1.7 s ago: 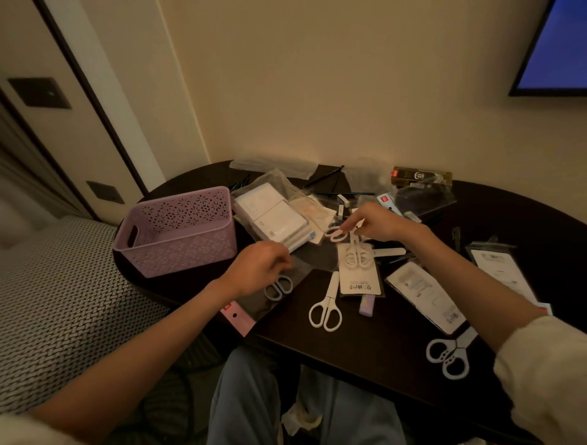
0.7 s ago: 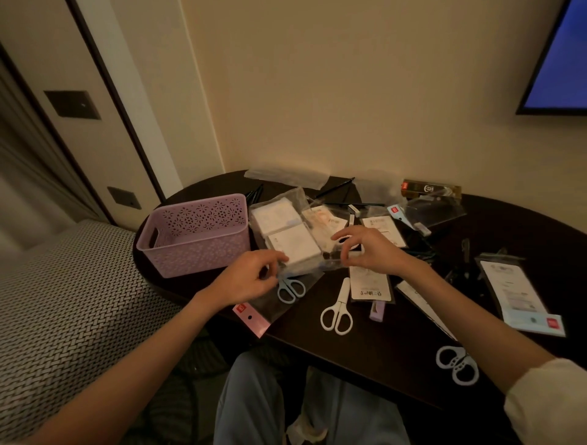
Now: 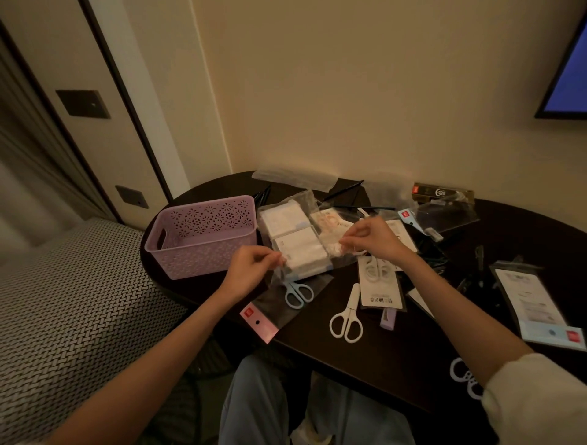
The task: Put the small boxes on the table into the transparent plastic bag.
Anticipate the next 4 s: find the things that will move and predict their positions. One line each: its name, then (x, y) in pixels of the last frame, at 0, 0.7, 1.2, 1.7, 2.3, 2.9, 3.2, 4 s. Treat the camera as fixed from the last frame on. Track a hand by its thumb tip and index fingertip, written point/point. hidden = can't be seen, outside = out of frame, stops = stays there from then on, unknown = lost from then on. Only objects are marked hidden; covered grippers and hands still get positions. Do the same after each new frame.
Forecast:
clear plastic bag of small white boxes: (295, 239) (294, 237) (294, 238) (294, 237) (294, 237) (300, 233) (305, 229) (282, 189)
left hand: (279, 254)/(285, 260) (276, 251)/(273, 263) (278, 252)/(276, 257) (280, 246)/(274, 254) (300, 250)/(278, 253) (310, 242)/(293, 233) (315, 236)/(301, 228) (282, 210)/(267, 190)
right hand: (341, 241)/(339, 240) (335, 238)/(339, 247) (338, 240)/(332, 234) (306, 241)/(323, 242) (319, 239)/(322, 253) (326, 238)/(334, 238) (334, 227)/(349, 226) (302, 199)/(307, 169)

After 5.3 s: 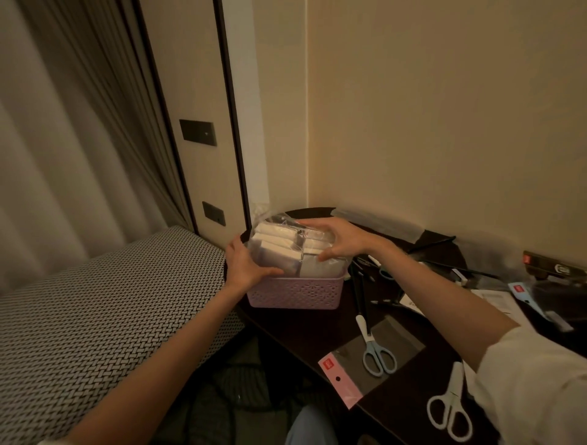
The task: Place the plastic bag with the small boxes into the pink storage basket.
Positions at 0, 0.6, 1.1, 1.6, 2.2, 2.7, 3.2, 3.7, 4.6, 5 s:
clear plastic bag of small white boxes: (293, 250) (291, 261) (286, 265) (295, 264) (297, 267) (285, 253) (290, 253) (281, 246) (275, 243) (275, 245)
pink storage basket: (297, 280) (297, 280) (299, 277) (301, 279) (301, 279) (298, 265) (299, 264) (299, 259) (285, 258) (284, 261)
left hand: (284, 272)/(240, 237) (277, 292)/(257, 229) (277, 287)/(272, 260) (293, 277)/(281, 230) (285, 290)/(273, 248) (256, 271)/(241, 266) (304, 255)/(298, 258) (287, 231)/(284, 238) (252, 254)/(239, 256) (279, 271)/(269, 262)
right hand: (315, 260)/(296, 219) (317, 268)/(293, 246) (310, 271)/(293, 249) (313, 277)/(306, 236) (320, 291)/(313, 256) (296, 277)/(305, 260) (342, 233)/(337, 234) (337, 252)/(336, 254) (302, 259)/(301, 265) (350, 274)/(348, 274)

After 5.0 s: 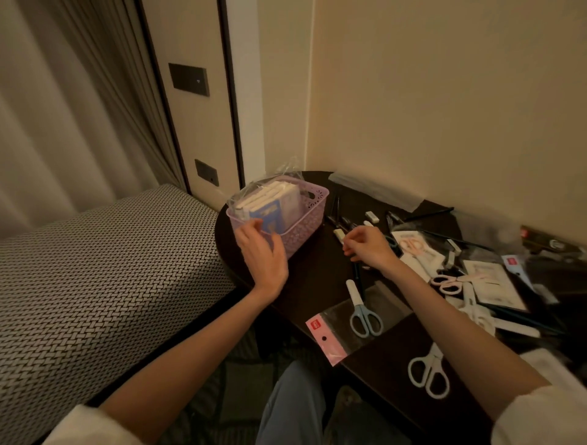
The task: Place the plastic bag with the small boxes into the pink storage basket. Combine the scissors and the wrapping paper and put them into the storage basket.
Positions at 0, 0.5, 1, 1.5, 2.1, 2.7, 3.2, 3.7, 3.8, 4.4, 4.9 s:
blue-handled scissors: (361, 311) (362, 311) (374, 307) (425, 296) hidden hidden (460, 303) (461, 290) (459, 289) (462, 294) (460, 290)
clear sleeve with pink header: (358, 322) (358, 322) (358, 322) (371, 327) (373, 325) (375, 326) (389, 344) (384, 325) (382, 323) (381, 321) (378, 310)
left hand: (271, 232)/(261, 222) (325, 264)/(324, 254) (331, 283)/(329, 271) (385, 332)/(361, 293) (387, 333)/(369, 295) (388, 340)/(370, 300) (438, 341)/(396, 271) (428, 327)/(425, 269) (424, 327)/(424, 272) (422, 327)/(429, 277) (419, 320)/(425, 277)
right hand: (344, 239)/(342, 239) (359, 313)/(375, 312) (371, 316)/(385, 317) (424, 290)/(414, 287) (403, 287)/(415, 297) (412, 293)/(420, 298) (437, 300)/(435, 300) (442, 298)/(440, 292) (440, 298)/(439, 292) (441, 303)/(441, 302) (441, 299)/(441, 298)

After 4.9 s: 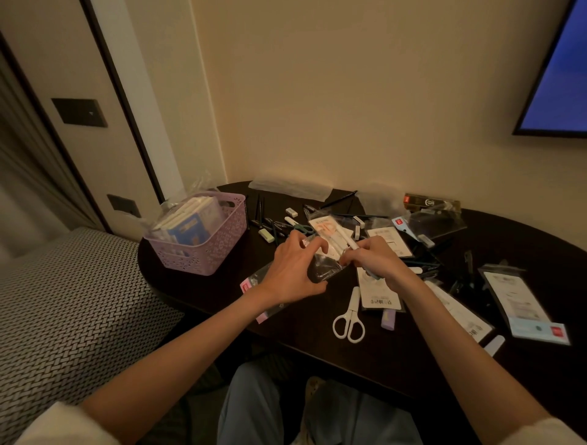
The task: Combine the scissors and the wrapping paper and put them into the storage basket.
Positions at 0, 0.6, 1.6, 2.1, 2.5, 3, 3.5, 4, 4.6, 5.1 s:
blue-handled scissors: (356, 250) (363, 245) (352, 238) (334, 235) (321, 235) (303, 235) (301, 238) (293, 259) (306, 261) (309, 261)
clear sleeve with pink header: (292, 282) (290, 287) (291, 285) (295, 282) (295, 279) (288, 280) (286, 279) (282, 279) (298, 267) (304, 266)
left hand: (328, 282)/(325, 246) (327, 286)/(325, 249) (326, 282)/(324, 245) (330, 276)/(322, 231) (328, 270)/(317, 226) (318, 260)/(306, 223) (315, 256)/(301, 220) (313, 253)/(298, 218) (297, 252)/(300, 251) (302, 249)/(304, 248)
right hand: (340, 260)/(342, 259) (361, 261)/(347, 249) (349, 243)/(348, 242) (328, 241)/(332, 236) (318, 234)/(321, 234) (309, 220)/(307, 234) (307, 221)/(308, 236) (313, 226)/(305, 235) (314, 219)/(313, 212) (318, 229)/(317, 226)

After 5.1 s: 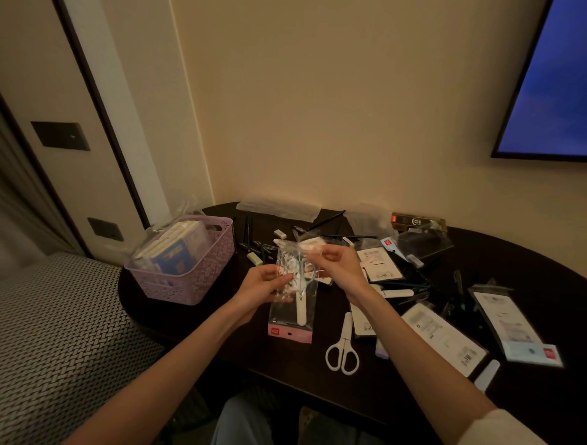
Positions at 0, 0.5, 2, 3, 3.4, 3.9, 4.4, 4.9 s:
blue-handled scissors: (300, 289) (300, 296) (300, 314) (236, 264) (212, 219) (201, 219) (203, 236) (203, 257)
clear sleeve with pink header: (294, 295) (296, 302) (291, 326) (228, 271) (210, 227) (194, 228) (196, 245) (200, 262)
left hand: (292, 276)/(294, 274) (282, 257)/(288, 247) (304, 276)/(299, 267) (231, 236)/(216, 227) (205, 246)/(205, 248) (201, 235)/(188, 240) (186, 240)/(183, 239) (178, 264)/(145, 218)
right hand: (308, 255)/(306, 252) (314, 262)/(310, 248) (329, 287)/(332, 279) (247, 240)/(247, 239) (225, 193)/(224, 187) (228, 192)/(216, 202) (215, 222)/(214, 219) (207, 241)/(205, 238)

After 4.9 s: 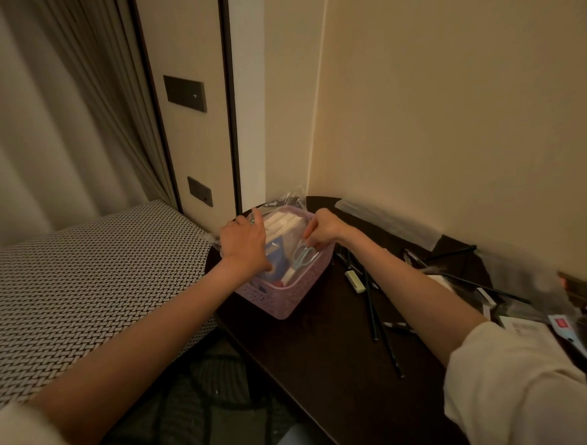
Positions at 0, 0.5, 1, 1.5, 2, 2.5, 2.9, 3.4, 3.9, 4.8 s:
clear sleeve with white printed card: (528, 432) (528, 432) (528, 432) (528, 432) (528, 432) (532, 431) (524, 410) (467, 404) (425, 395) (391, 394)
small white scissors: hidden hidden hidden (527, 395) (527, 395) (537, 404) (569, 416) (584, 444) stops
left hand: (274, 266)/(253, 204) (275, 268)/(252, 210) (280, 244)/(269, 216) (401, 321)/(400, 298) (499, 425)/(489, 400) outside/(513, 397) (516, 414)/(520, 401) (441, 370)/(434, 359) (407, 336)/(411, 338) (400, 331)/(409, 330)
right hand: (309, 246)/(306, 240) (299, 263)/(302, 249) (328, 236)/(321, 238) (482, 320)/(480, 300) outside/(572, 418) outside/(567, 437) (569, 434)/(555, 419) outside/(495, 424) outside/(475, 433) outside

